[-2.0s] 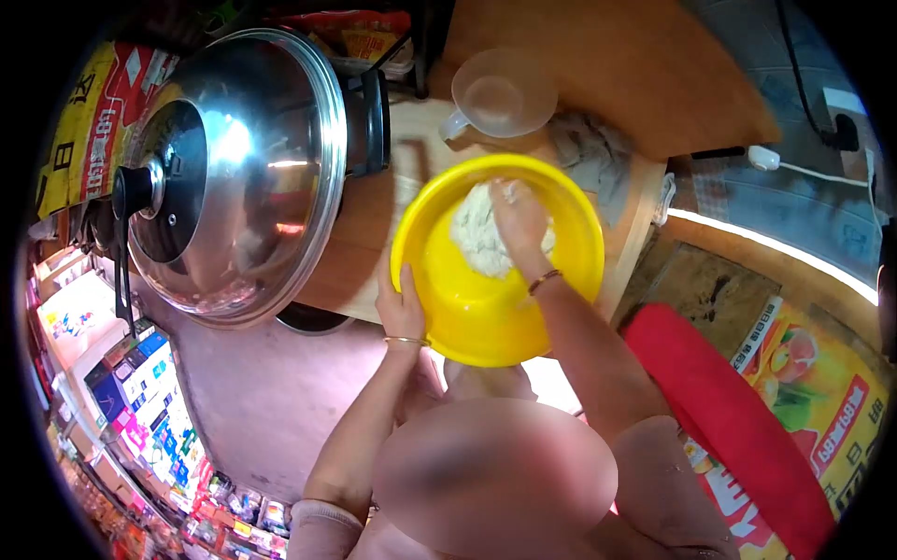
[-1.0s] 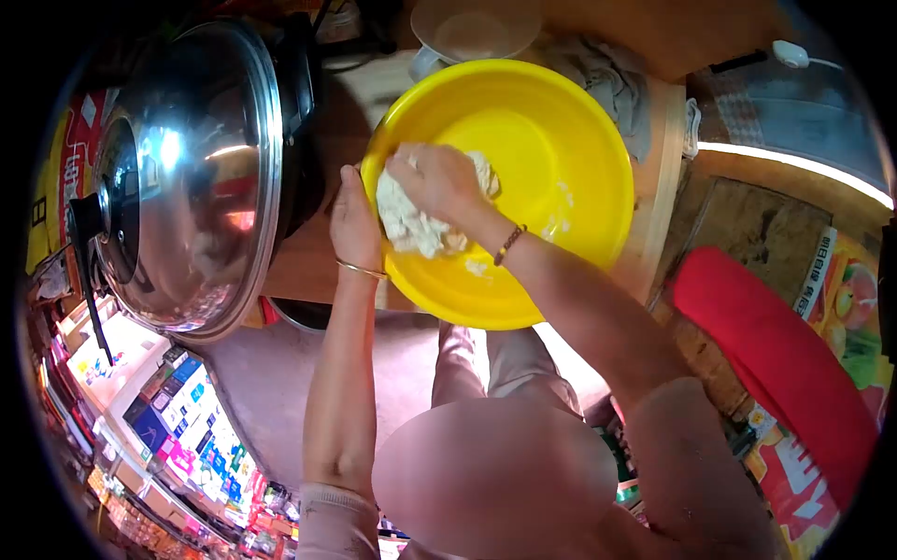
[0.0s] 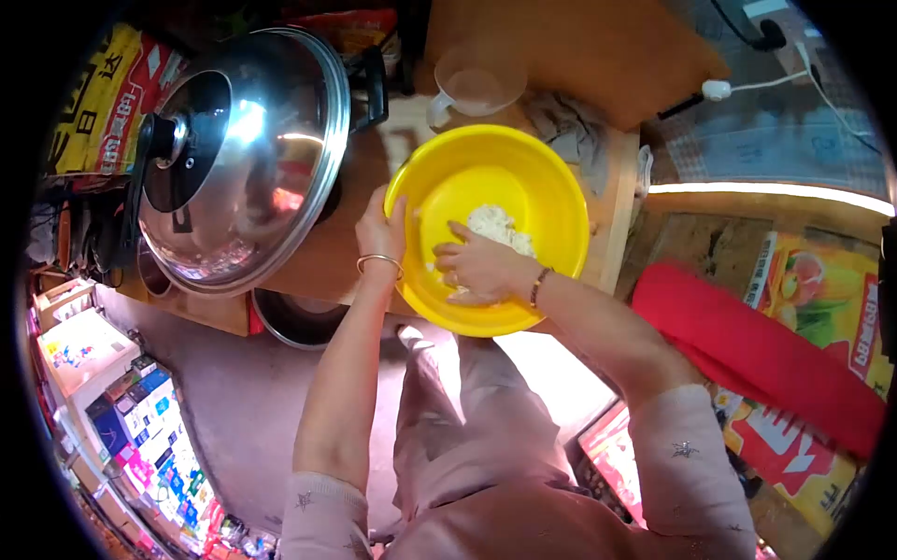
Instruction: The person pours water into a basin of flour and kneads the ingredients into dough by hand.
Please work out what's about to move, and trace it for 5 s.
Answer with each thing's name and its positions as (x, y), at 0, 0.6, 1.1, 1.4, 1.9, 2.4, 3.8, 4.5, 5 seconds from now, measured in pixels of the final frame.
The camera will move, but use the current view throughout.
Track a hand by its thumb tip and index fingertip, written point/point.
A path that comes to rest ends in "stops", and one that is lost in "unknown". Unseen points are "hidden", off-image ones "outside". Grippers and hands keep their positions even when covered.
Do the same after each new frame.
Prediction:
yellow plastic basin: (486, 231) (477, 205) (482, 227) (475, 221) (472, 201) (480, 228) (482, 225) (484, 216) (486, 223)
lump of white dough: (491, 252) (471, 231) (476, 252) (474, 244) (462, 218) (489, 264) (488, 244) (480, 217) (499, 249)
right hand: (466, 295)/(469, 279) (436, 211)/(445, 205) (430, 224)/(453, 220) (436, 248)/(440, 230) (416, 212)/(426, 210) (447, 290)/(460, 265) (447, 212)/(460, 184) (435, 182)/(448, 186) (443, 268)/(451, 244)

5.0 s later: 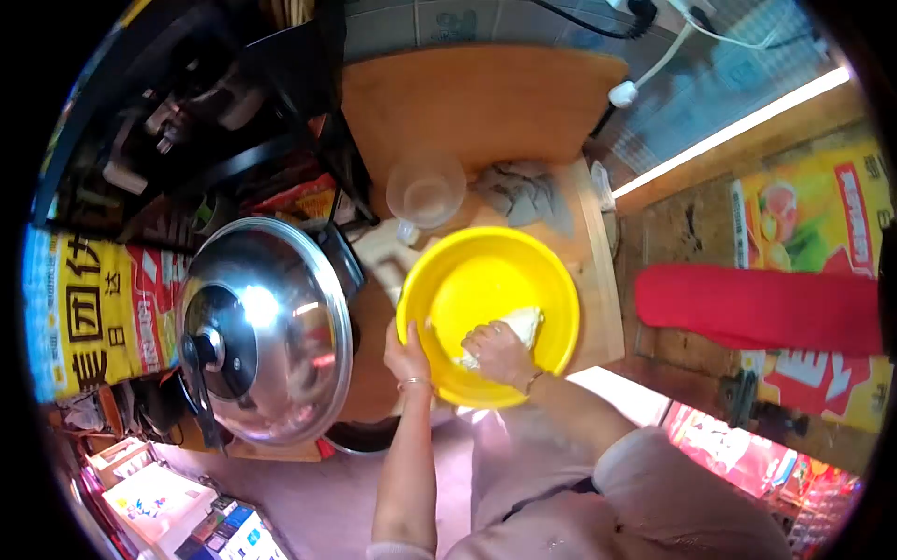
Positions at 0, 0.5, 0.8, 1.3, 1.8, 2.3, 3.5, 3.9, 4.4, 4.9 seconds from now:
yellow plastic basin: (488, 318) (484, 311) (483, 313) (483, 317) (482, 313) (474, 308) (478, 311) (481, 312) (482, 312) (475, 299)
lump of white dough: (505, 337) (480, 308) (479, 309) (505, 329) (482, 318) (469, 317) (483, 328) (483, 328) (484, 332) (470, 313)
left hand: (411, 323)/(400, 316) (412, 324)/(402, 317) (410, 321)/(400, 313) (410, 323)/(400, 316) (410, 323)/(401, 317) (396, 316)/(390, 311) (405, 321)/(390, 312) (426, 350)/(409, 345) (417, 329)/(403, 325) (410, 312)/(403, 310)
right hand: (468, 365)/(468, 343) (434, 323)/(439, 319) (426, 316)/(437, 312) (487, 374)/(487, 357) (437, 331)/(454, 332) (440, 349)/(443, 347) (516, 274)/(492, 254) (522, 337)/(518, 333) (472, 280)/(487, 279) (437, 285)/(444, 286)

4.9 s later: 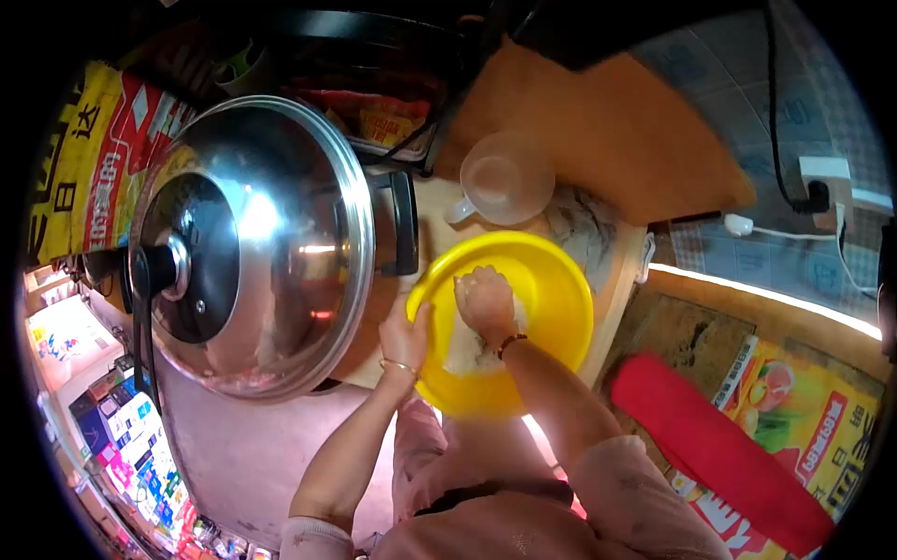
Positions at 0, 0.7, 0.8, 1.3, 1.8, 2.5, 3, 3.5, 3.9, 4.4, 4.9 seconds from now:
yellow plastic basin: (500, 323) (500, 339) (499, 335) (501, 323) (502, 336) (503, 329) (504, 338) (501, 337) (501, 333) (502, 345) (498, 336)
lump of white dough: (484, 329) (496, 366) (492, 356) (486, 320) (516, 366) (488, 322) (496, 337) (494, 345) (495, 337) (500, 379) (488, 332)
right hand: (462, 280)/(468, 284) (468, 361)/(476, 352) (462, 344)/(467, 340) (430, 306)/(438, 303) (481, 382)/(483, 363) (439, 309)/(449, 308) (458, 290)/(466, 274) (475, 307)/(479, 309) (459, 296)/(472, 297) (469, 390)/(475, 368) (447, 312)/(458, 306)

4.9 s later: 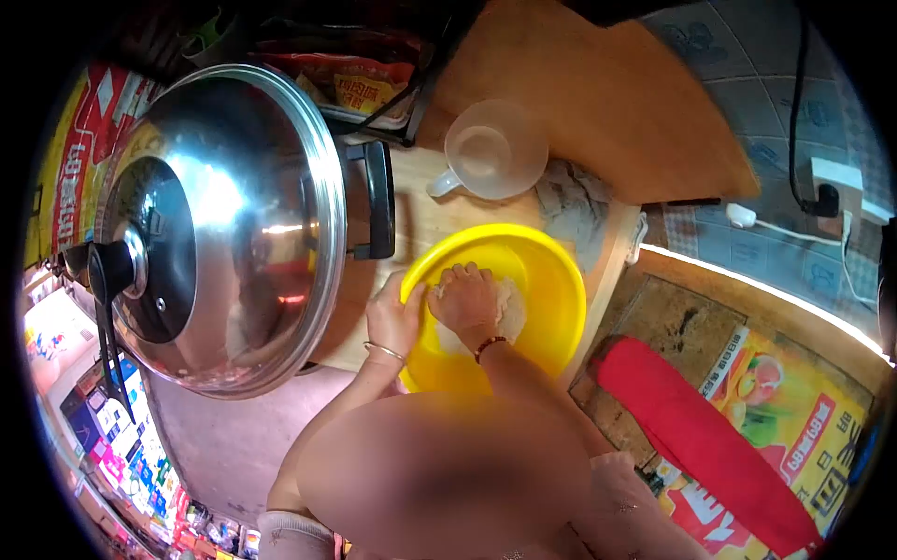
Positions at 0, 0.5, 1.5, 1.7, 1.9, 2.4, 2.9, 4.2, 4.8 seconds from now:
yellow plastic basin: (492, 318) (491, 320) (480, 309) (479, 308) (477, 302) (479, 310) (484, 315) (481, 325) (479, 328)
lump of white dough: (479, 312) (497, 290) (434, 304) (440, 303) (442, 274) (473, 321) (446, 321) (461, 345) (474, 329)
left hand: (421, 286)/(412, 276) (413, 299)/(394, 269) unknown
right hand: (437, 290)/(448, 284) (507, 289)/(529, 284) (419, 307)/(414, 281) (428, 300)/(426, 274) (441, 268)/(453, 237) (451, 357)/(442, 349) (423, 317)/(418, 300) (409, 326)/(426, 327) (429, 334)/(439, 317)

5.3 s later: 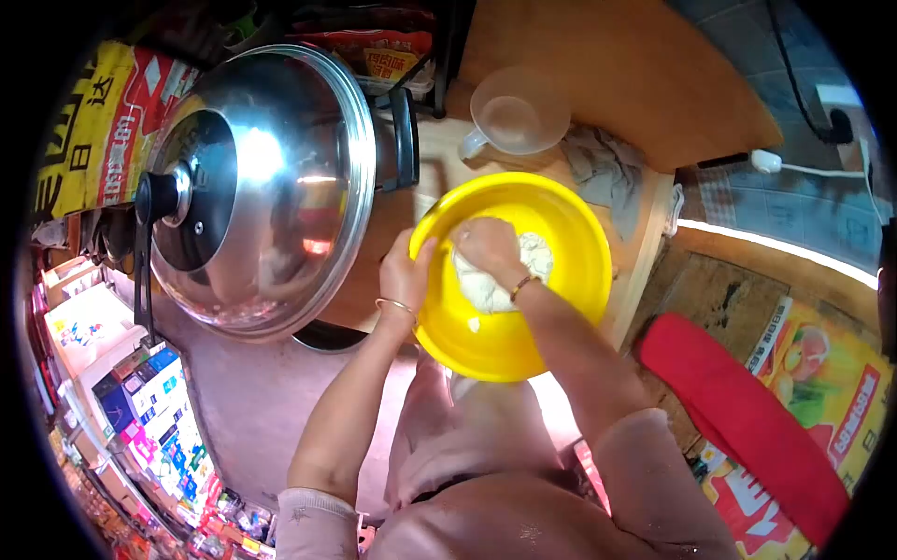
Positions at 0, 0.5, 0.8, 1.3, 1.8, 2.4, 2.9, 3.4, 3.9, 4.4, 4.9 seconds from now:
yellow plastic basin: (510, 277) (512, 278) (514, 273) (535, 280) (538, 281) (537, 272) (529, 272) (530, 278) (533, 281) (535, 281) (536, 271)
lump of white dough: (500, 270) (507, 259) (507, 259) (513, 270) (527, 296) (522, 280) (521, 281) (516, 292) (518, 310) (536, 306) (523, 272)
left hand: (432, 240)/(423, 233) (432, 240)/(421, 230) (423, 243)/(416, 238) (468, 317)/(451, 300) (470, 224)/(457, 218) (468, 230)/(458, 224) (465, 228)/(456, 219) (465, 228)/(454, 224) (459, 241)/(447, 224) (464, 241)/(453, 234) (461, 237)/(454, 232)
right hand: (455, 233)/(466, 236) (466, 344)/(462, 329) (424, 296)/(421, 289) (519, 280)/(512, 269) (478, 337)/(480, 322) (479, 266)/(483, 260) (491, 88)/(483, 105) (513, 274)/(516, 283) (476, 256)/(492, 254) (504, 305)/(505, 299) (479, 254)/(482, 257)

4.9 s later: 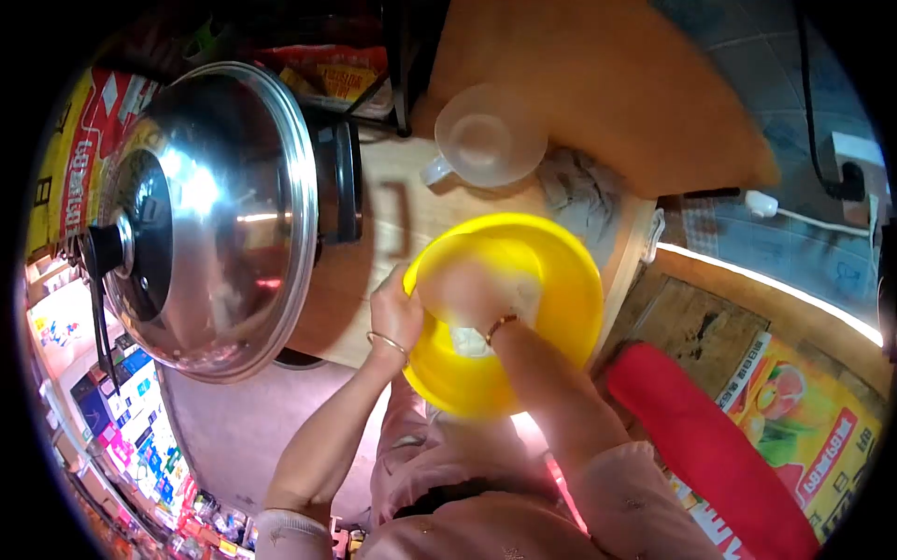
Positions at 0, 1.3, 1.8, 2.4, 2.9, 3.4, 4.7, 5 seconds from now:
lump of white dough: (491, 311) (493, 308) (497, 338) (493, 314) (488, 344) (477, 307) (485, 313) (496, 332)
right hand: (446, 287)/(449, 289) (433, 291)/(443, 291) (471, 283)/(483, 264) (460, 258)/(471, 258) (451, 335)/(461, 322) (437, 267)/(446, 269) (437, 286)/(443, 285) (439, 334)/(449, 331)

